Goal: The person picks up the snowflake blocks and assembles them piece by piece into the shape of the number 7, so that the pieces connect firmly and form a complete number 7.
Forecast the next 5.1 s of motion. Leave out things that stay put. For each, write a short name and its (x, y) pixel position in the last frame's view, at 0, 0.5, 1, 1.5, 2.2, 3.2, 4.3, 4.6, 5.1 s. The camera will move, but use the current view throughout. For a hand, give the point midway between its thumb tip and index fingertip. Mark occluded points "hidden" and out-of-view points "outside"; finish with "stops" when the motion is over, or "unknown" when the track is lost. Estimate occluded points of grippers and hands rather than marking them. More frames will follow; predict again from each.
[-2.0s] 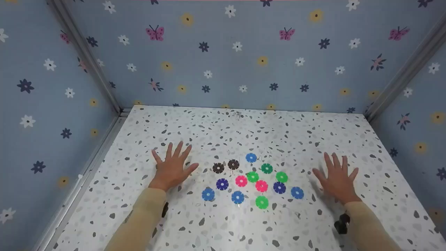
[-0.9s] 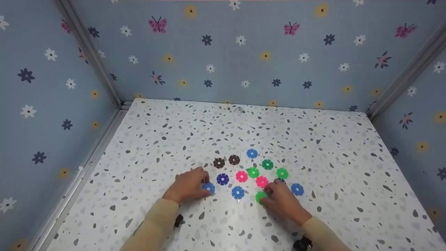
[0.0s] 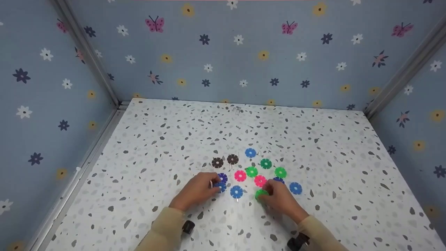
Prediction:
light green snowflake block: (261, 195) (259, 180) (258, 175) (256, 173) (257, 175) (257, 179) (266, 171) (270, 172) (272, 175)
light blue snowflake block: (220, 187) (239, 179) (246, 174) (243, 173) (248, 176) (249, 179) (255, 174) (259, 173) (263, 171)
light blue snowflake block: (236, 192) (236, 192) (236, 192) (236, 192) (236, 192) (236, 192) (237, 191) (237, 191) (241, 177)
left hand: (216, 184) (234, 176) (241, 172) (241, 170) (244, 174) (245, 177) (235, 187) (234, 188) (237, 172)
right hand: (255, 190) (254, 173) (252, 169) (251, 167) (253, 171) (253, 173) (257, 168) stops

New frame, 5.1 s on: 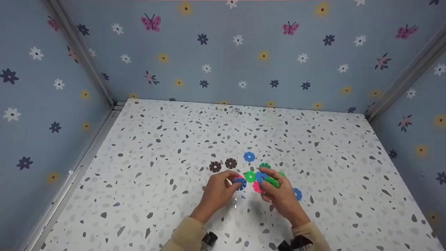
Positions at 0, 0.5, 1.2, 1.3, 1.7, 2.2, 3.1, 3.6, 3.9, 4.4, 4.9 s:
light green snowflake block: (272, 182) (275, 181) (275, 182) (274, 182) (273, 183) (272, 185) (271, 179) (262, 170) (267, 178) (272, 179) (274, 178)
light blue snowflake block: (262, 177) (262, 183) (263, 187) (262, 187) (261, 187) (260, 189) (263, 190) (257, 177) (258, 180) (262, 180) (265, 178)
light blue snowflake block: (240, 183) (246, 183) (251, 185) (251, 185) (250, 186) (249, 185) (259, 195) (252, 181) (250, 183) (254, 181) (256, 179)
left hand: (235, 177) (240, 178) (242, 188) (242, 188) (242, 188) (243, 189) (254, 198) (244, 189) (243, 187) (237, 186) (214, 180)
right hand: (255, 171) (260, 178) (262, 179) (261, 180) (260, 180) (259, 182) (268, 167) (257, 164) (253, 173) (255, 174) (258, 173)

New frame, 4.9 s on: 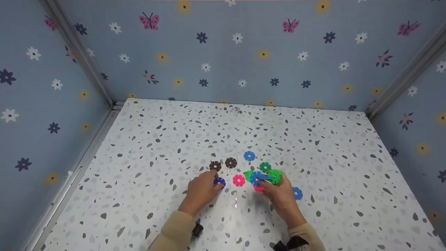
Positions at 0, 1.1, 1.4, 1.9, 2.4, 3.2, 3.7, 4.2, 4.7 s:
light green snowflake block: (275, 177) (285, 172) (284, 172) (282, 168) (280, 166) (279, 166) (293, 167) (292, 169) (295, 174)
light blue snowflake block: (266, 178) (277, 170) (275, 171) (274, 171) (270, 169) (270, 170) (283, 171) (283, 174) (287, 178)
light blue snowflake block: (256, 178) (268, 176) (266, 178) (264, 179) (263, 178) (262, 180) (275, 176) (277, 179) (279, 181)
dark blue snowflake block: (220, 183) (241, 183) (250, 182) (254, 183) (252, 182) (254, 179) (267, 180) (269, 183) (269, 185)
brown snowflake block: (215, 166) (215, 166) (215, 166) (215, 166) (215, 166) (215, 166) (215, 166) (216, 166) (226, 173)
left hand: (215, 179) (238, 183) (247, 182) (249, 187) (248, 187) (249, 183) (229, 176) (210, 159) (221, 172)
right hand: (258, 173) (263, 167) (261, 167) (260, 168) (260, 166) (259, 166) (267, 167) (270, 172) (267, 173)

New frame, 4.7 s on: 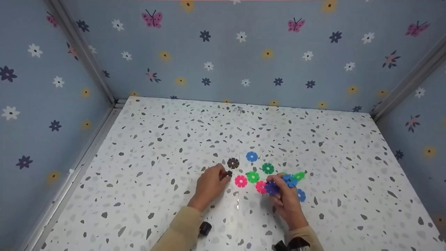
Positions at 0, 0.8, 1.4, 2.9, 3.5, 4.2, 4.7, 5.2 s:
light green snowflake block: (299, 176) (300, 173) (302, 175) (299, 176) (296, 171) (304, 171) (303, 167) (307, 166)
light blue snowflake block: (290, 181) (292, 179) (293, 180) (292, 182) (288, 178) (297, 173) (294, 170) (300, 169)
light blue snowflake block: (282, 183) hidden hidden hidden hidden (287, 177) (284, 175) (294, 175)
dark blue snowflake block: (272, 188) (275, 189) (276, 189) (274, 193) (270, 189) (280, 181) (276, 179) (283, 181)
brown snowflake block: (228, 174) (261, 195) (262, 195) (265, 200) (262, 192) (270, 184) (267, 182) (275, 184)
pink snowflake block: (241, 181) (241, 181) (241, 181) (241, 181) (241, 181) (241, 181) (243, 181) (254, 188)
left hand: (223, 172) (255, 194) (257, 195) (260, 199) (258, 192) (243, 182) (237, 176) (250, 186)
right hand: (270, 175) (273, 170) (274, 170) (271, 174) (265, 171) (262, 175) (259, 174) (272, 167)

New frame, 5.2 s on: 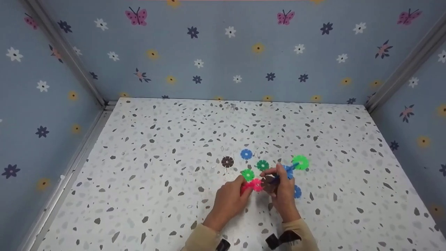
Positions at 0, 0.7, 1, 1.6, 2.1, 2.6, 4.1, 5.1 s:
light green snowflake block: (300, 162) (302, 164) (302, 164) (298, 162) (302, 165) (310, 163) (311, 149) (309, 153)
light blue snowflake block: (294, 166) (295, 167) (295, 168) (291, 166) (294, 169) (300, 167) (304, 157) (301, 161)
light blue snowflake block: (288, 172) (288, 173) (289, 175) (285, 174) (285, 176) (292, 172) (298, 164) (295, 167)
dark blue snowflake block: (277, 178) (276, 180) hidden hidden hidden (285, 176) (294, 168) (291, 173)
brown snowflake block: (268, 183) (269, 183) (270, 185) (267, 184) (269, 186) hidden (283, 177) (280, 177)
pink snowflake block: (247, 187) (258, 191) (262, 193) (260, 192) (260, 190) (267, 186) (275, 186) (271, 188)
light green snowflake block: (247, 175) (247, 175) (247, 175) (247, 175) (247, 175) (249, 175) (259, 191) (263, 194)
left hand: (245, 185) (257, 189) (258, 193) (258, 193) (259, 190) (242, 175) (254, 191) (260, 193)

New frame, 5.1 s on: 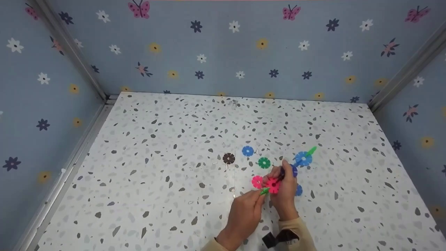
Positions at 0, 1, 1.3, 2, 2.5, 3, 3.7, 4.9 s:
light green snowflake block: (311, 151) (309, 144) (312, 145) (310, 141) (299, 135) (291, 135) (315, 132) (277, 130)
light blue snowflake block: (303, 159) (302, 152) (304, 154) (304, 149) (295, 144) (289, 144) (312, 140) (278, 139)
light blue snowflake block: (297, 165) (296, 160) (298, 161) (297, 157) (290, 152) (288, 154) (309, 149) (278, 150)
dark blue snowflake block: (293, 171) (293, 167) (294, 168) (291, 164) (285, 164) (286, 165) (307, 160) (278, 160)
brown snowflake block: (282, 175) (281, 172) (282, 174) (282, 173) (278, 171) (283, 173) (303, 167) (278, 170)
pink snowflake block: (273, 185) (272, 183) (275, 183) (279, 182) (277, 180) (284, 183) (302, 177) (280, 182)
light green snowflake block: (264, 191) (267, 187) (267, 189) (269, 188) (270, 188) (280, 194) (297, 187) (278, 195)
pink snowflake block: (258, 181) (258, 181) (258, 181) (258, 181) (258, 182) (264, 188) (259, 189) (262, 194)
left hand: (261, 190) (262, 188) (263, 192) (251, 174) (252, 177) (252, 182) (253, 189) (255, 190)
right hand: (275, 165) (272, 162) (274, 162) (277, 156) (280, 150) (280, 153) (300, 149) (270, 151)

